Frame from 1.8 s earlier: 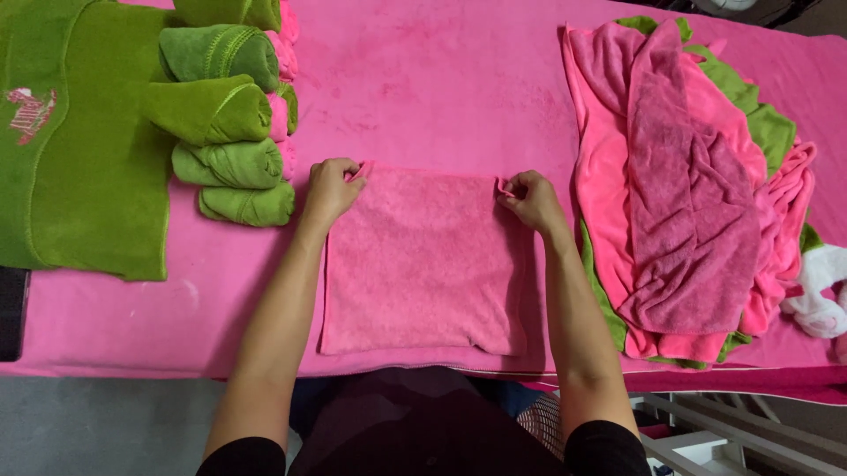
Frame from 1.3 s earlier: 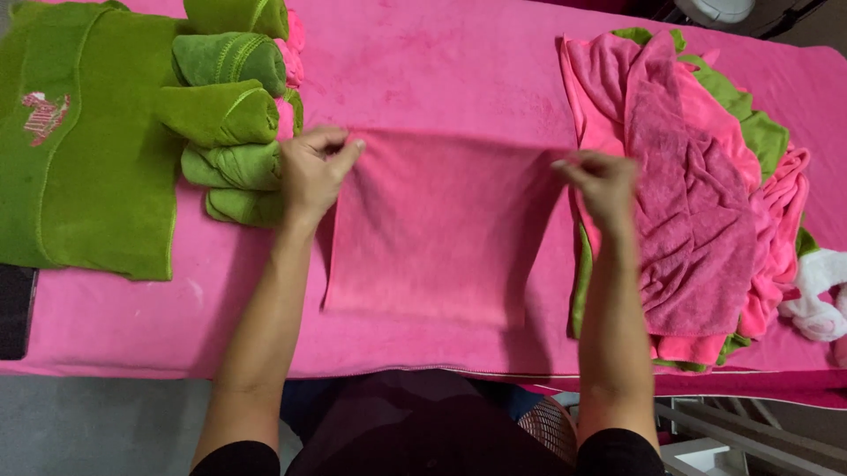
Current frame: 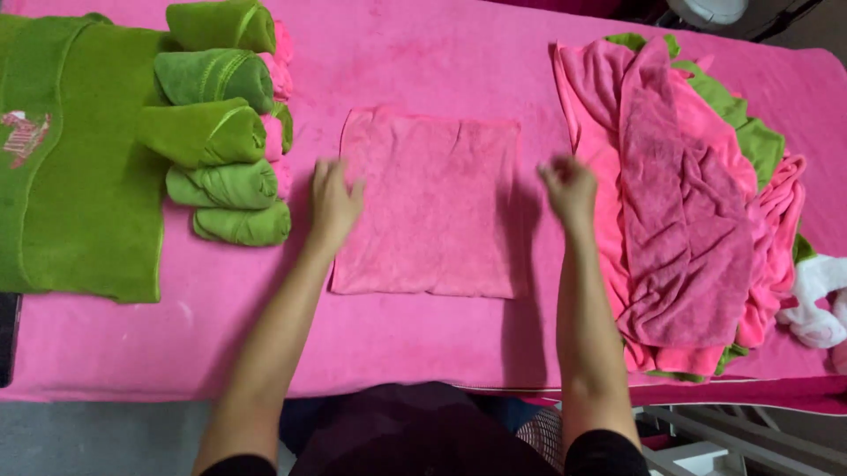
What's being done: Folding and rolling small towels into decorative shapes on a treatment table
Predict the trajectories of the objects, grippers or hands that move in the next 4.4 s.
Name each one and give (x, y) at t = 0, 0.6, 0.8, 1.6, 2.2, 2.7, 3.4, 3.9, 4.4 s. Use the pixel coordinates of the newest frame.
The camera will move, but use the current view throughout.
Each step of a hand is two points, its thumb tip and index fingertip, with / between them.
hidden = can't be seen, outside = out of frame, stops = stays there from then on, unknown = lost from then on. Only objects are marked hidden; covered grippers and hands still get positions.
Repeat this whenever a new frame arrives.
small pink towel: (427, 205) (429, 205) (431, 205) (431, 205) (429, 243) (480, 268) (440, 210) stops
left hand: (361, 180)/(347, 161) (332, 283)/(332, 292) (338, 273)/(330, 275) (385, 303)/(382, 256) (304, 297)/(312, 302) (311, 149)/(318, 154) (409, 252)/(395, 251) (392, 263)/(386, 252) (394, 266)/(378, 265)
right hand: (541, 164)/(550, 161) (528, 279)/(534, 290) (525, 270)/(537, 272) (562, 281)/(574, 264) (597, 306)/(592, 298) (636, 172)/(631, 163) (487, 292)/(502, 296) (491, 283)/(503, 286) (484, 267)/(501, 264)

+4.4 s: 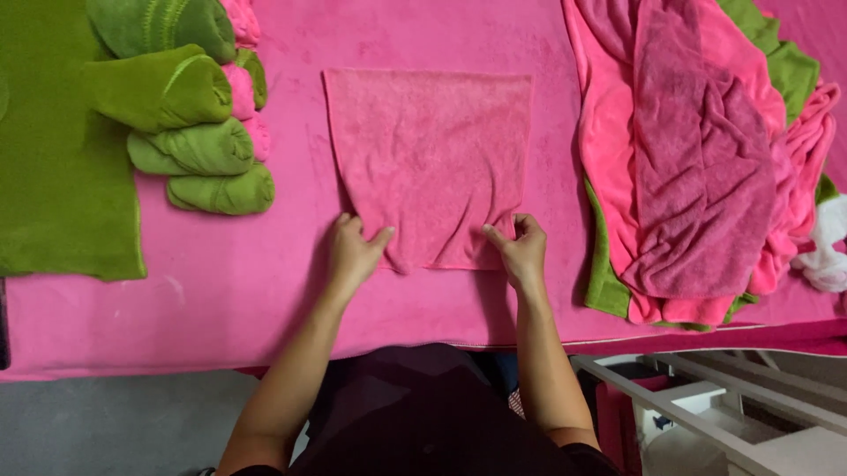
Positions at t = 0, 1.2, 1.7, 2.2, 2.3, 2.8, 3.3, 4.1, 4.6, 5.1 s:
small pink towel: (431, 167) (439, 167) (433, 171) (430, 169) (430, 160) (434, 168) (434, 172) (438, 170) (481, 225) outside
left hand: (388, 231)/(371, 231) (378, 222)/(371, 221) (373, 265)/(360, 276) (345, 242)/(346, 244) (337, 233)/(341, 239) (352, 252)/(352, 256) (362, 290)/(363, 274) (352, 262)/(347, 266) (280, 173)/(268, 196) outside
right hand: (484, 228)/(502, 223) (567, 224)/(560, 226) (531, 246)/(531, 248) (537, 228)/(543, 243) (536, 222)/(546, 246) (544, 234)/(545, 248) (536, 244)/(538, 261) (541, 234)/(544, 249) (694, 165)/(692, 210) outside

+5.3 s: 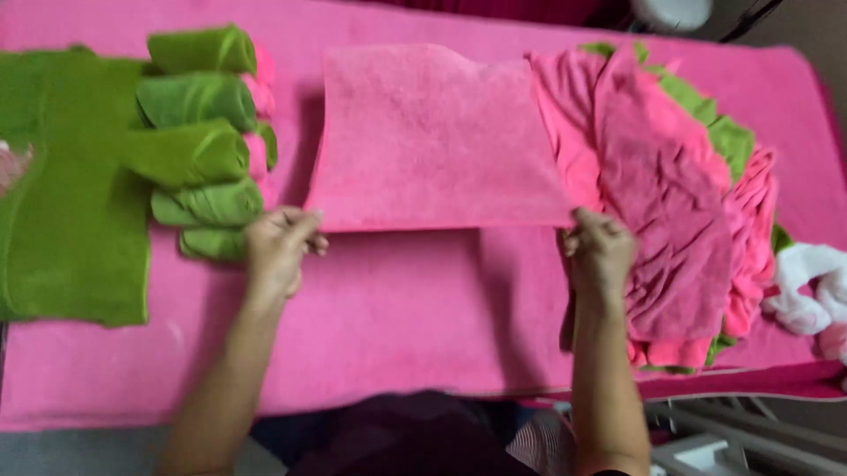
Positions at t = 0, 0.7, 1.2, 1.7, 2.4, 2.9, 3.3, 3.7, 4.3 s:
small pink towel: (434, 143) (425, 201) (425, 210) (429, 205) (421, 199) stops
left hand: (318, 213)/(311, 223) (339, 288)/(330, 292) (346, 175)/(343, 179) (354, 113)/(345, 126) (424, 175)/(429, 150) (416, 159)/(402, 127) (411, 173)/(413, 138) (395, 180)/(401, 174) (368, 241)/(385, 222)
right hand: (577, 211)/(582, 223) (524, 271)/(530, 277) (524, 187)/(525, 193) (496, 122)/(504, 128) (426, 130)/(425, 130) (420, 144)/(425, 117) (411, 168)/(417, 140) (491, 195)/(509, 175) (443, 253)/(455, 245)

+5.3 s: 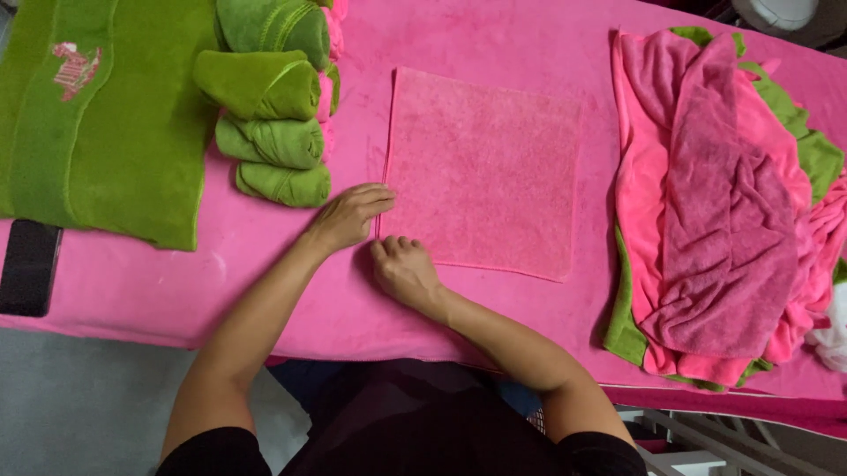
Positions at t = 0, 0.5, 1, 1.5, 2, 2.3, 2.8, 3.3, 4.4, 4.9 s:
small pink towel: (479, 176) (484, 174) (522, 144) (518, 143) (524, 131) (524, 131) (524, 131) (524, 131) (524, 131) (516, 142)
left hand: (367, 208)/(392, 208) (419, 153)/(422, 149) (425, 89)/(433, 66) (412, 69)/(417, 62) (414, 65)/(420, 48) (497, 148)/(508, 119) (480, 118)/(476, 84) (477, 104)/(473, 64) (477, 126)/(468, 69) (470, 134)/(465, 77)
right hand: (379, 261)/(378, 250) (389, 247)/(388, 244) (585, 90)/(593, 69) (575, 90)/(590, 79) (542, 208)/(545, 196) (481, 192)/(496, 160) (462, 169)/(486, 135) (560, 215)/(579, 197) (594, 170)/(614, 159) (554, 114)/(565, 102)

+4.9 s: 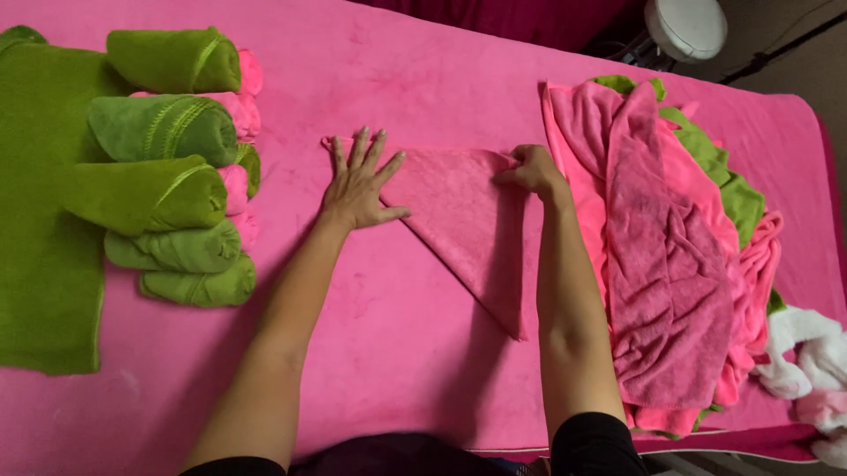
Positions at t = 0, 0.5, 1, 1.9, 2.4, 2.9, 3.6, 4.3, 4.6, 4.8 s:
small pink towel: (461, 212) (439, 212) (451, 215) (453, 221) (453, 221) (453, 221) (453, 221) (448, 220) (445, 217) (462, 276)
left hand: (412, 214)/(402, 154) (444, 208)/(438, 202) (443, 218)/(426, 205) (467, 236)/(466, 181) (464, 238)/(466, 182) (465, 237)/(464, 182) (439, 230)/(436, 166) (446, 272)/(465, 221) (434, 223)/(451, 204) (431, 277)/(446, 253)
right hand: (495, 179)/(506, 164) (469, 233)/(462, 206) (503, 238)/(490, 220) (488, 271)/(519, 238) (443, 252)/(476, 216) (487, 260)/(514, 236) (458, 244)/(475, 214) (501, 279)/(507, 281) (501, 264)/(510, 264) (539, 335)/(541, 318)

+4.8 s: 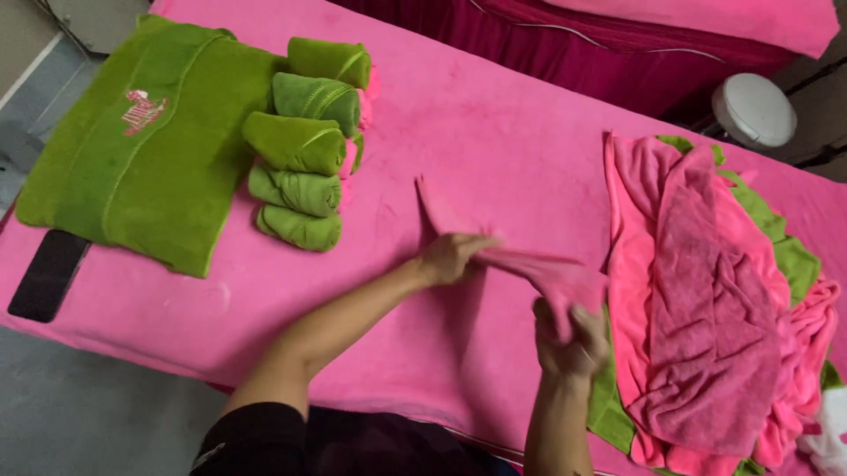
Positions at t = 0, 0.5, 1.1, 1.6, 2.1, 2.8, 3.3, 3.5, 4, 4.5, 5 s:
small pink towel: (510, 260) (471, 291) (455, 254) (455, 254) (455, 254) (455, 254) (455, 254) (456, 254) (460, 239) (459, 232) (459, 229)
left hand: (480, 265)/(497, 243) (478, 272)/(470, 258) (429, 327)/(406, 287) (446, 265)/(455, 249) (462, 166)/(447, 133) (425, 392)/(442, 390) (409, 338)/(440, 325) (413, 340)/(439, 331) (428, 278)/(426, 274) (434, 273)/(428, 264) (435, 278)/(445, 260)
right hand: (574, 314)/(578, 299) (550, 184)/(517, 168) (447, 252)/(455, 226) (435, 220)/(460, 189) (426, 225)/(463, 185) (487, 330)/(483, 307) (476, 329)/(464, 309) (476, 331)/(465, 310) (463, 317)/(487, 287) (465, 297)/(470, 294) (464, 294)/(470, 293)

